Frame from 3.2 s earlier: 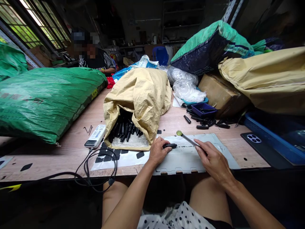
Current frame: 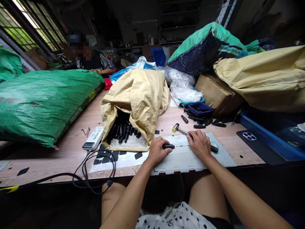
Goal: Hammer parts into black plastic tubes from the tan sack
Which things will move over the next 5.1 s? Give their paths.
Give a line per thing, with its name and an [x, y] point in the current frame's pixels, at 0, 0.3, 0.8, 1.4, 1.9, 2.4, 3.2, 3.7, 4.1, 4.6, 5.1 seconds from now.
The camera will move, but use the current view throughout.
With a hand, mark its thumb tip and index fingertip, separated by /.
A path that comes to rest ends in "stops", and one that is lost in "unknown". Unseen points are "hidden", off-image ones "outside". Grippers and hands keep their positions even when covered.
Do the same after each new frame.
small hammer with yellow tip and black grip: [195, 138] [197, 139] [190, 154] [197, 154] [194, 142] [195, 141] [194, 142] [195, 141] [195, 141] [195, 141] [193, 151]
black plastic tube: [167, 146] [167, 146] [168, 146] [168, 146] [167, 147] [178, 163] hidden hidden hidden hidden hidden
black plastic tube: hidden hidden hidden hidden hidden hidden hidden [136, 137] [165, 146] [170, 143] [170, 143]
left hand: [171, 149]/[170, 144] [171, 150]/[169, 145] [171, 149]/[169, 146] [171, 149]/[170, 146] [169, 151]/[169, 145] [180, 168]/[180, 163] [148, 157]/[149, 159] [137, 139]/[135, 139] [162, 148]/[161, 144] [170, 146]/[169, 143] [171, 145]/[170, 142]
right hand: [189, 136]/[189, 134] [192, 137]/[191, 135] [187, 155]/[180, 145] [192, 153]/[187, 144] [189, 139]/[188, 136] [187, 139]/[188, 137] [187, 139]/[188, 136] [187, 138]/[188, 137] [187, 139]/[188, 136] [188, 138]/[187, 136] [189, 147]/[184, 142]

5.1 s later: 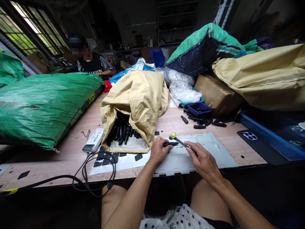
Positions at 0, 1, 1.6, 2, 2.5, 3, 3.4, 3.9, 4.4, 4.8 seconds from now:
small hammer with yellow tip and black grip: [193, 151] [194, 155] [197, 138] stops
black plastic tube: [170, 144] [169, 145] [170, 145] [171, 144] [182, 214] hidden hidden hidden hidden hidden
black plastic tube: hidden hidden hidden hidden hidden hidden hidden [134, 137] [168, 145] [168, 143]
left hand: [171, 146]/[170, 143] [171, 146]/[170, 144] [170, 147]/[169, 144] [170, 147]/[170, 144] [182, 218]/[183, 210] unknown
right hand: [189, 148]/[184, 143] [191, 154]/[185, 146] [191, 135]/[189, 132] stops

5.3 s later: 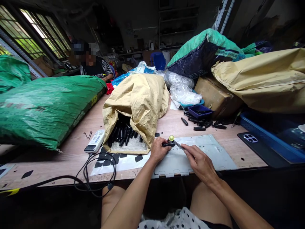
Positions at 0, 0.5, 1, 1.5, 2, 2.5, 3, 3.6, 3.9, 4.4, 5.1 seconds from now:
small hammer with yellow tip and black grip: [192, 155] [191, 153] [193, 154] [198, 142] stops
black plastic tube: [168, 145] [168, 145] [168, 145] [168, 146] [168, 146] [183, 213] hidden hidden hidden hidden hidden
black plastic tube: hidden hidden hidden hidden hidden hidden hidden hidden [136, 137] [132, 143] [165, 145]
left hand: [170, 148]/[168, 145] [170, 148]/[169, 144] [170, 148]/[169, 145] [169, 149]/[169, 145] [169, 148]/[168, 145] [183, 219]/[183, 207] [165, 199]/[166, 190] [140, 137]/[140, 140] [141, 137]/[139, 139] [137, 143]/[134, 142] [168, 148]/[167, 143]
right hand: [187, 151]/[181, 144] [185, 151]/[179, 144] [189, 151]/[184, 145] [191, 138]/[189, 135] stops

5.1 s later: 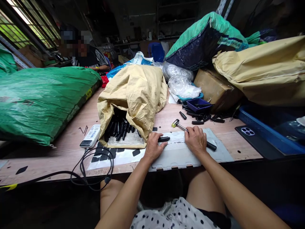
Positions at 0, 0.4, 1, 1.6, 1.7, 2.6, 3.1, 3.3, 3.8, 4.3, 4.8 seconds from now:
small hammer with yellow tip and black grip: [194, 135] [195, 134] [186, 148] [190, 152] [191, 150] [194, 134] stops
black plastic tube: [163, 139] [164, 140] [163, 140] [163, 140] [163, 140] [164, 140] [174, 205] [158, 180] hidden hidden hidden
black plastic tube: hidden hidden hidden hidden hidden hidden hidden hidden hidden [136, 133] [166, 141]
left hand: [166, 142]/[164, 137] [165, 142]/[164, 139] [165, 143]/[164, 140] [165, 143]/[165, 140] [165, 143]/[164, 140] [166, 143]/[164, 139] [179, 212]/[177, 203] [162, 185]/[161, 179] [158, 185]/[157, 189] [140, 136]/[135, 138] [165, 145]/[165, 142]
right hand: [187, 131]/[187, 130] [188, 130]/[188, 129] [182, 145]/[177, 138] [186, 148]/[179, 140] [186, 147]/[181, 139] [186, 130]/[186, 129] stops

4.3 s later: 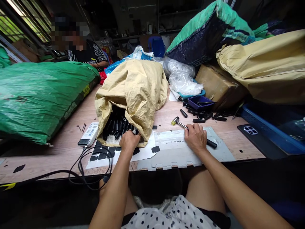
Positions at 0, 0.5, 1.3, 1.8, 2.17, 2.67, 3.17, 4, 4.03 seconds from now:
small hammer with yellow tip and black grip: [194, 132] [194, 133] [192, 141] [186, 148] [191, 148] [194, 134] stops
black plastic tube: [135, 132] [166, 140] [167, 138] [165, 138] [165, 138] [166, 138] [166, 138] [157, 178] [158, 181]
left hand: [139, 134]/[135, 136] [165, 144]/[165, 141] [166, 141]/[165, 137] [166, 141]/[165, 137] [166, 141]/[165, 137] [165, 141]/[164, 136] [166, 140]/[165, 137] [160, 185]/[162, 179] [161, 190]/[162, 184]
right hand: [187, 129]/[187, 128] [186, 129]/[187, 128] [185, 138]/[182, 133] [182, 145]/[176, 138] [186, 144]/[180, 137] [186, 130]/[184, 127] stops

